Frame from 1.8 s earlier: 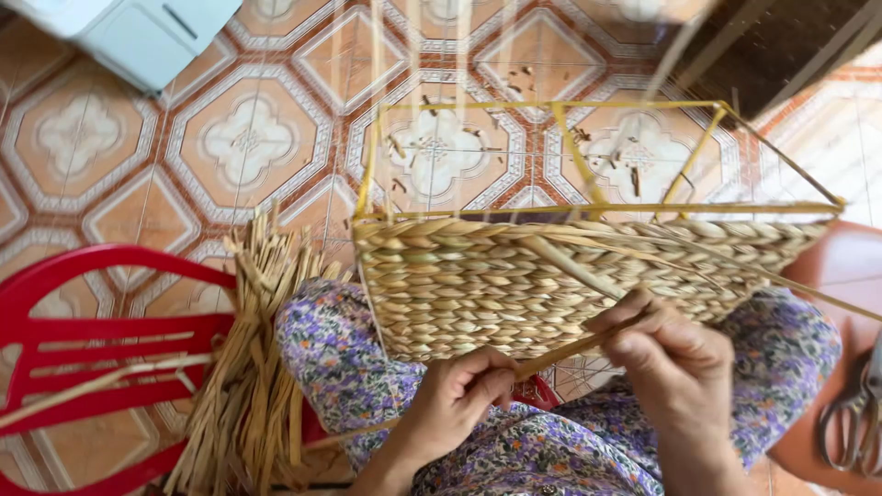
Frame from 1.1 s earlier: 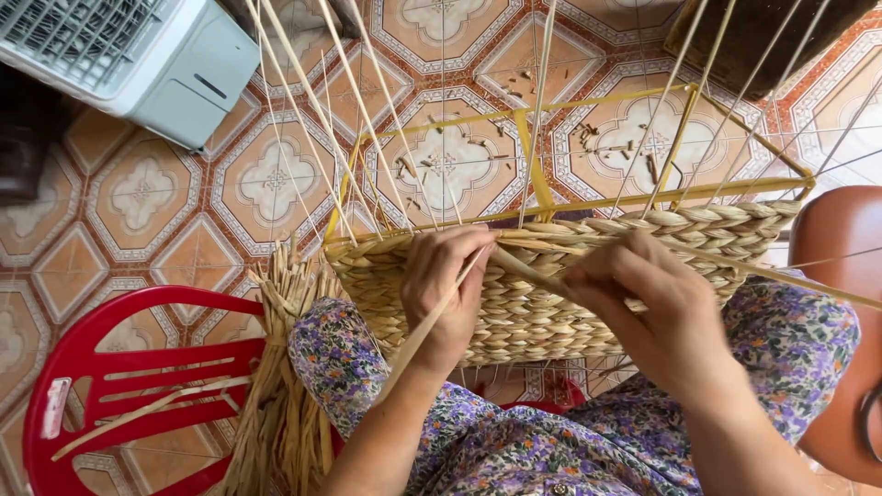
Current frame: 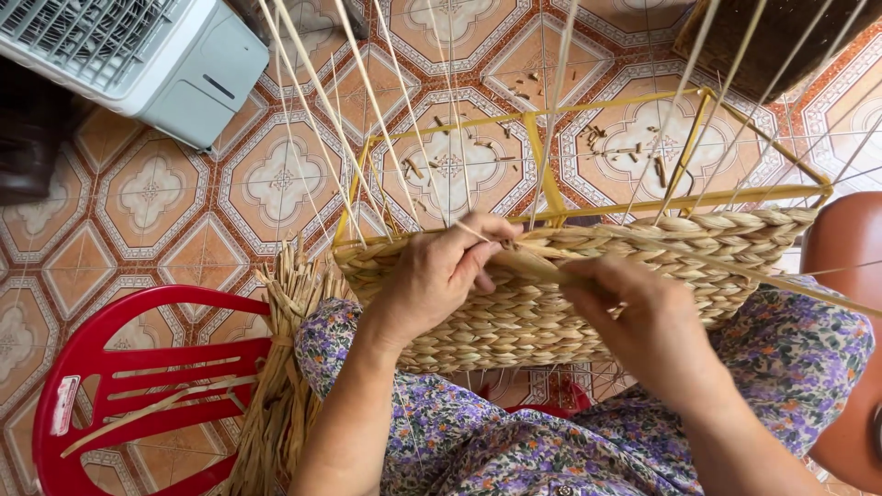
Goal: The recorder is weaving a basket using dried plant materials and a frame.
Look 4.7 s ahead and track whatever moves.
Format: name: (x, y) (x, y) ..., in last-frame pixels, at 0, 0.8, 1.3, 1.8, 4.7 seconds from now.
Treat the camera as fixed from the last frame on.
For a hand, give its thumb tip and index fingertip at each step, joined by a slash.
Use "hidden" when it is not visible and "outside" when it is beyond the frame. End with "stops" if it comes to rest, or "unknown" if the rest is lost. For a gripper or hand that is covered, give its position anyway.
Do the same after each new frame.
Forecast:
dried water hyacinth strand: (730, 270) (724, 245) hidden hidden hidden
left hand: (501, 248)/(508, 233) (513, 231)/(515, 229) (499, 235)/(505, 223) (531, 230)/(522, 223) (218, 429)/(234, 420)
right hand: (564, 297)/(567, 274) (566, 238)/(558, 216) (585, 242)/(597, 225) (538, 277)/(581, 234) unknown

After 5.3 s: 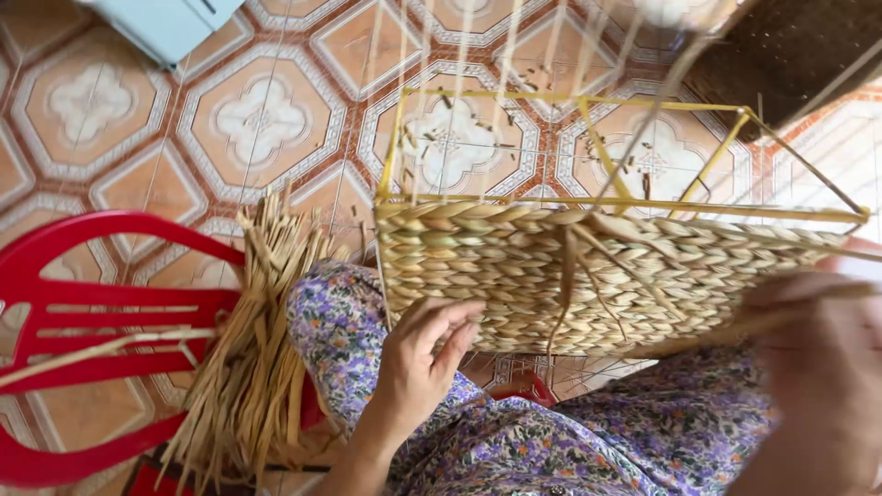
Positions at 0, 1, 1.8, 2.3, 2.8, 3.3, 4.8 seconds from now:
woven basket on yellow frame: (579, 276) (601, 261) (591, 263) (598, 266) (601, 268) (596, 266) (582, 282)
dried water hyacinth strand: (730, 331) (772, 290) (734, 249) (708, 191) (735, 255) (730, 233) (705, 296)
left hand: (477, 325)/(478, 308) (555, 235)/(557, 225) (563, 203)/(559, 191) (589, 216)/(593, 201) (591, 236)/(592, 233) (580, 243)/(584, 225) (584, 241)/(576, 215)
right hand: (763, 302)/(739, 309) (581, 222)/(590, 196) (570, 273)/(595, 254) (710, 228)/(710, 217) (587, 199)/(603, 185) (594, 222)/(591, 197) (604, 194)/(594, 203)

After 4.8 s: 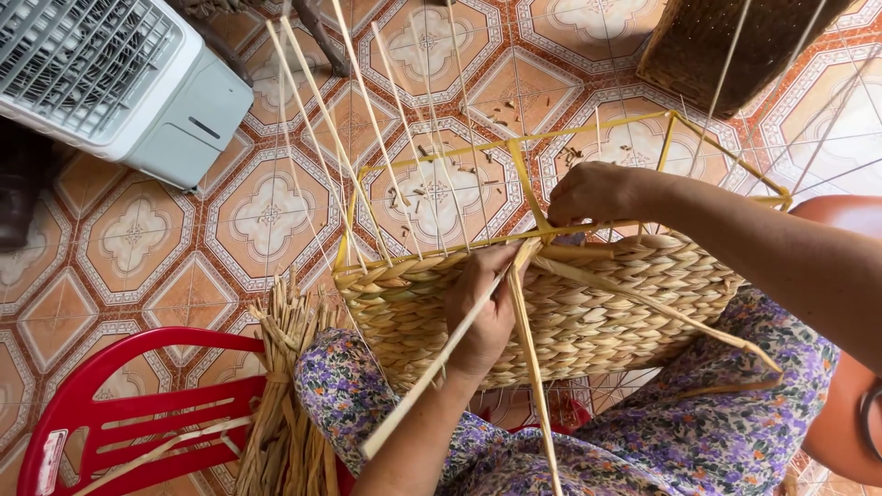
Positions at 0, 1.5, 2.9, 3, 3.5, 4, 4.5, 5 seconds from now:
dried water hyacinth strand: (648, 300) (657, 300) (689, 324) (692, 326) (690, 319) (665, 310) (636, 333) (580, 344)
left hand: (531, 269)/(515, 249) (518, 252)/(512, 242) (590, 256)/(585, 234) (589, 257)/(586, 234) (585, 259)/(587, 240) (545, 250)/(544, 244) (529, 247)/(536, 238) (488, 264)/(494, 256)
right hand: (556, 215)/(553, 223) (655, 103)/(681, 107) (574, 197)/(572, 233) (572, 193)/(563, 229) (580, 196)/(578, 221) (686, 107)/(674, 94) (568, 302)/(559, 277) (578, 269)/(566, 244)

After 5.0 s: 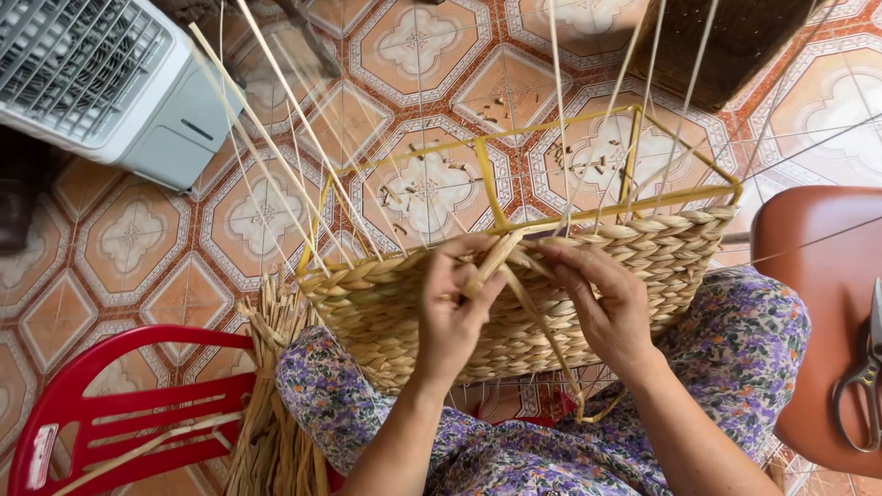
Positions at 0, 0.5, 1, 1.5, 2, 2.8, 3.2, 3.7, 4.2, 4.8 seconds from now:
dried water hyacinth strand: (554, 344) (543, 332) (543, 332) (543, 332) (543, 332) (554, 341) (551, 335) (686, 226) (662, 232) (684, 240)
left hand: (465, 265)/(471, 258) (656, 367)/(659, 331) (603, 356)/(616, 364) (640, 413)/(655, 397) (461, 263)/(474, 241) (477, 264)/(494, 236) (486, 263)/(532, 238) (514, 231)/(510, 227) (521, 236)/(509, 210) (527, 245)/(531, 227)
right hand: (557, 271)/(545, 246) (538, 276)/(545, 226) (544, 282)/(555, 236) (546, 266)/(563, 240) (585, 249)/(591, 247) (586, 267)/(582, 261) (555, 326)/(533, 327) (601, 250)/(587, 225) (554, 267)/(566, 258) (558, 245)/(558, 223)

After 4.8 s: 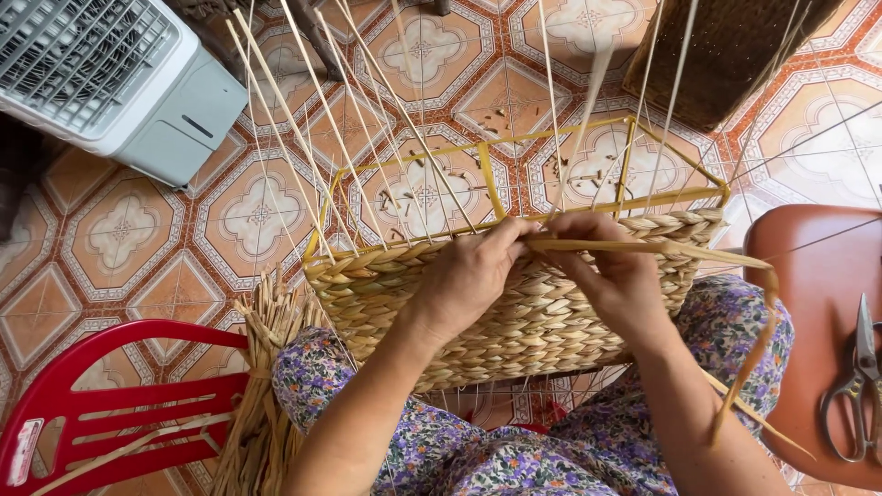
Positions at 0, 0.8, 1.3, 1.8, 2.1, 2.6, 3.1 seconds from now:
dried water hyacinth strand: (682, 249) (700, 197) hidden hidden hidden hidden hidden
left hand: (527, 252)/(531, 234) (535, 243)/(551, 225) (534, 235)/(534, 231) (545, 243)/(549, 235) (549, 238)/(539, 231) (544, 250)/(553, 230) (551, 245)/(553, 230)
right hand: (558, 252)/(558, 230) (573, 256)/(579, 221) (575, 266)/(596, 251) (596, 248)/(591, 237) (599, 253)/(590, 233) (563, 241)/(565, 206) (682, 216)/(682, 214)

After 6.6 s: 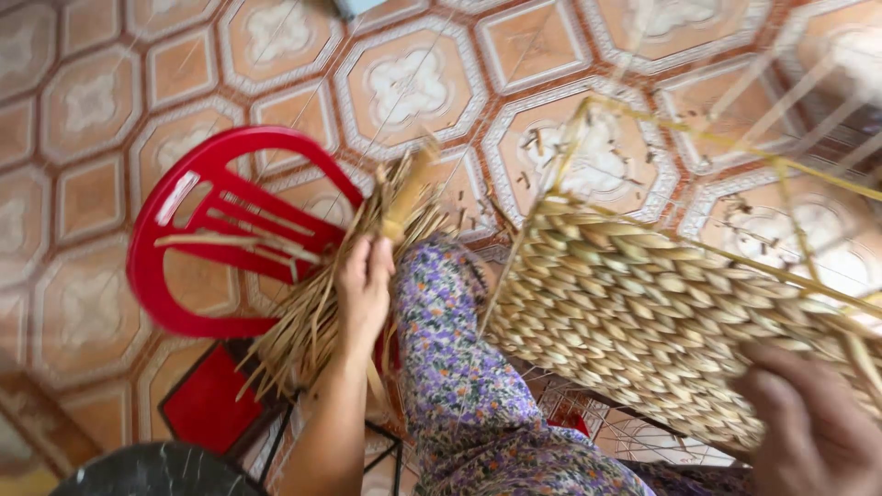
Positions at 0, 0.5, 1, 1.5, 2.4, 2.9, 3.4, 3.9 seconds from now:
woven basket on yellow frame: (675, 324) outside outside outside outside outside outside (872, 326)
dried water hyacinth strand: (405, 197) (787, 391) outside outside outside outside outside outside
left hand: (387, 241)/(398, 249) (715, 399)/(696, 405) (786, 391)/(800, 380) (874, 299)/outside (831, 300)/(846, 292) (855, 285)/(859, 272) (873, 302)/(873, 293) (876, 293)/(866, 288)
right hand: (777, 383)/(773, 359) (874, 394)/(863, 375) outside outside outside outside outside outside

